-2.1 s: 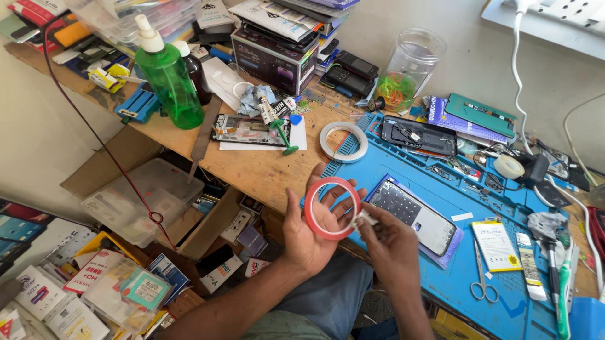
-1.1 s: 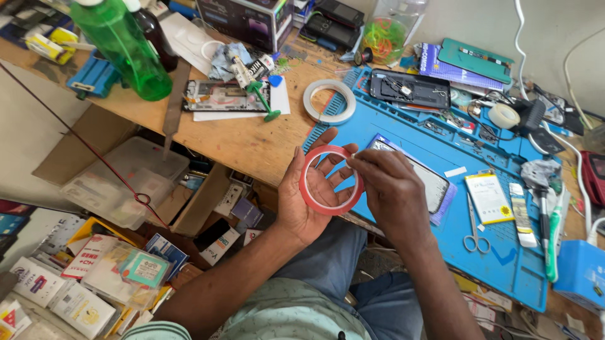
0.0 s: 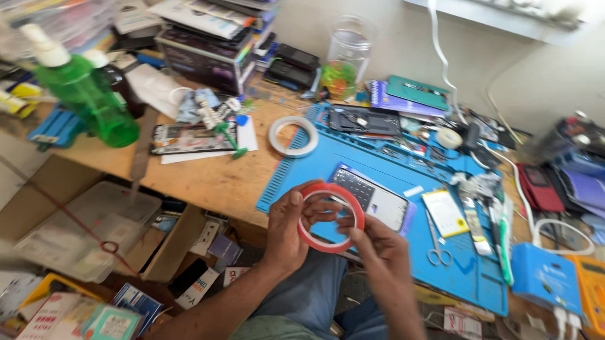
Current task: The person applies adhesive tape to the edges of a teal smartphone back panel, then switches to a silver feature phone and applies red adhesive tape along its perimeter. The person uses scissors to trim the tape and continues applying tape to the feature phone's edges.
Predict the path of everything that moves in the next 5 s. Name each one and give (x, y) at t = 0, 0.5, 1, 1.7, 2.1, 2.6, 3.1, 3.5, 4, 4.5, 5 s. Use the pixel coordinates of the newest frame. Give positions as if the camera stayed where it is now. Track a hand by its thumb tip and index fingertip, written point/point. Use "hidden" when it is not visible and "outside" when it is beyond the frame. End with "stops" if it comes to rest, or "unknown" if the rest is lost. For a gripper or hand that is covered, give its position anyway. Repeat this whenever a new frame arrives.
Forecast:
red adhesive tape roll: (331, 218) (329, 253) (319, 245) (335, 248) (325, 245) (323, 249) (340, 234) (334, 238) (333, 241) (316, 210) (326, 219)
left hand: (296, 193)/(322, 184) (313, 232)/(317, 236) (298, 220)/(306, 226) (320, 225)/(329, 229) (300, 215)/(314, 223) (299, 219)/(314, 228) (326, 203)/(334, 218) (324, 209)/(331, 224) (322, 218)/(329, 220) (285, 186)/(294, 192) (294, 192)/(303, 197)
right hand: (357, 231)/(351, 215) (341, 244)/(335, 243) (338, 255)/(325, 256) (354, 259)/(348, 263) (343, 263)/(333, 262) (341, 269)/(332, 269) (355, 252)/(339, 251) (356, 234)/(343, 245) (352, 257)/(354, 246) (339, 255)/(343, 246) (337, 241)/(342, 232)

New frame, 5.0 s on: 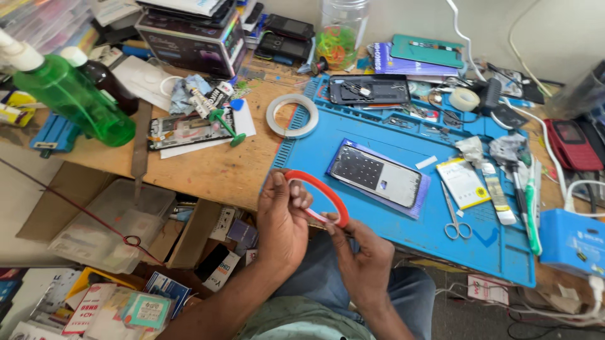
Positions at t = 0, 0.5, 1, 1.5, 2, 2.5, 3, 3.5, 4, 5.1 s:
red adhesive tape roll: (316, 198) (320, 200) (321, 200) (325, 195) (326, 199) (336, 202) (333, 201) (330, 206) (325, 210) (337, 162)
left hand: (278, 175)/(289, 178) (302, 180)/(308, 180) (291, 183)/(301, 176) (299, 179)/(307, 175) (318, 192)/(316, 183) (329, 199)/(328, 192) (328, 199)/(328, 192) (329, 197)/(329, 191) (325, 188)/(327, 181) (338, 175)/(334, 153)
right hand: (330, 220)/(335, 210) (338, 214)/(341, 206) (342, 214)/(347, 203) (342, 215)/(347, 204) (350, 217)/(352, 205) (351, 218)/(359, 198) (352, 213)/(355, 200) (350, 217)/(355, 192) (351, 215)/(349, 201) (387, 158)/(385, 155)

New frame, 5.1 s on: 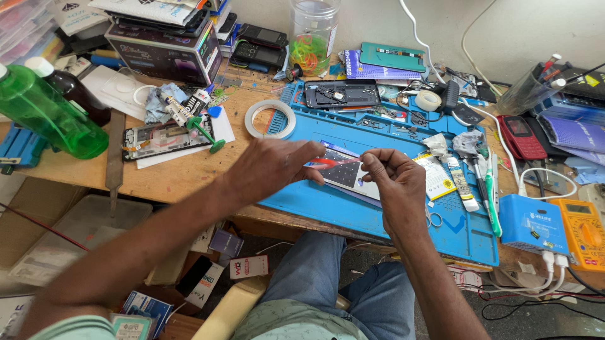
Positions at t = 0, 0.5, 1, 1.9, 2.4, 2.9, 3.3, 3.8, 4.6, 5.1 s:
left hand: (321, 176)/(317, 155) (336, 151)/(333, 145) (324, 137)/(324, 137) (315, 145)/(312, 145) (316, 142)/(313, 145) (314, 140)/(320, 146) (316, 142)/(316, 146) (316, 144)/(316, 146) (315, 145)/(318, 151) (315, 141)/(322, 149)
right hand: (365, 159)/(363, 157) (373, 158)/(373, 159) (385, 158)/(388, 162) (390, 174)/(394, 175) (390, 171)/(393, 172) (388, 171)/(391, 174) stops

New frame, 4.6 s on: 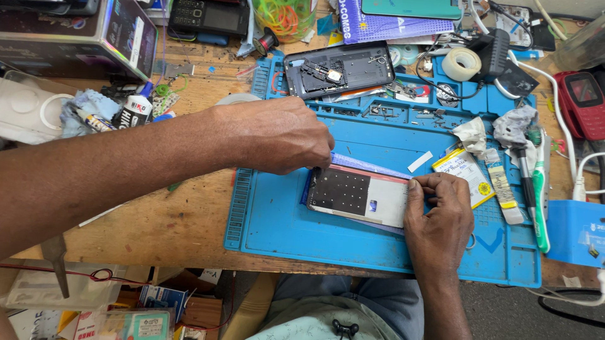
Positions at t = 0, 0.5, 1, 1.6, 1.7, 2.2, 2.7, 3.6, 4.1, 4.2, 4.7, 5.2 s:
left hand: (306, 157)/(311, 160) (305, 151)/(317, 157) (306, 152)/(316, 156) (309, 155)/(312, 160) (308, 154)/(314, 160) (305, 156)/(304, 157) (305, 155)/(306, 155) (299, 158)/(308, 156) (307, 156)/(304, 152) (305, 155)/(302, 151) (306, 158)/(307, 157) (305, 159)/(308, 159)
right hand: (412, 182)/(416, 183) (410, 181)/(412, 184) (409, 181)/(412, 182) (412, 182)/(416, 181) (412, 182)/(416, 181) (408, 180)/(415, 181) (410, 181)/(416, 181) (411, 178)/(421, 182) (431, 201)/(418, 180) (428, 203)/(409, 179) (367, 186)/(334, 163) (358, 191)/(330, 166)

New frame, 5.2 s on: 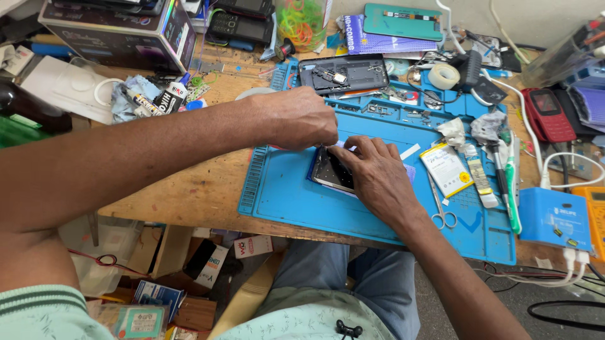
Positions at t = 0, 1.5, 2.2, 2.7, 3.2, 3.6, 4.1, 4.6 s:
red adhesive tape roll: (277, 146) (287, 181) (291, 167) (293, 163) stops
silver and black phone panel: (336, 170) (373, 189) (368, 181) stops
small metal scissors: (440, 207) (447, 209) (371, 202) (343, 199) (340, 198) (340, 197) (338, 195) (337, 192)
left hand: (314, 140)/(316, 142) (324, 176)/(325, 171) (324, 164)/(331, 166) (321, 166)/(334, 173) (320, 164)/(323, 170) (323, 165)/(331, 172) stops
right hand: (355, 171)/(333, 149) (470, 236)/(464, 211) (377, 235)/(371, 193) (350, 224)/(348, 192) (350, 222)/(346, 189) (349, 221)/(344, 189) (347, 215)/(344, 188) (347, 211)/(343, 192)

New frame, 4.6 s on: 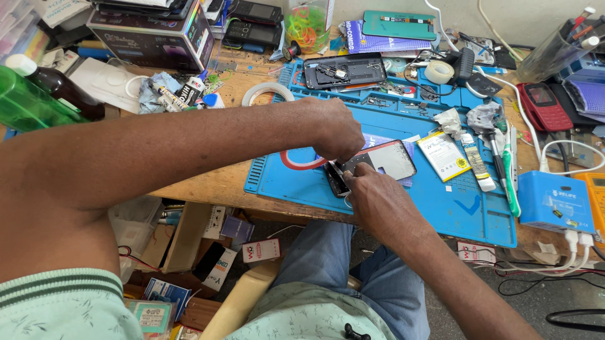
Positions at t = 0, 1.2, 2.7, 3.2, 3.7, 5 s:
red adhesive tape roll: (304, 155) (301, 155) (220, 196) (228, 205) (269, 207) (260, 210)
silver and black phone panel: (372, 166) (372, 165) (366, 170) (388, 176) (388, 176) (368, 178)
small metal scissors: (342, 179) (336, 181) (346, 181) (460, 189) hidden (460, 209)
left hand: (327, 155)/(336, 163) (323, 154)/(331, 160) (242, 176)/(263, 148) (239, 184)/(255, 155) (274, 186)/(286, 155) (264, 188)/(270, 159)
right hand: (352, 198)/(348, 182) (342, 201)/(343, 174) (354, 205)/(355, 166) (457, 207)/(465, 180) (418, 209)/(416, 155) (403, 187)/(367, 142)

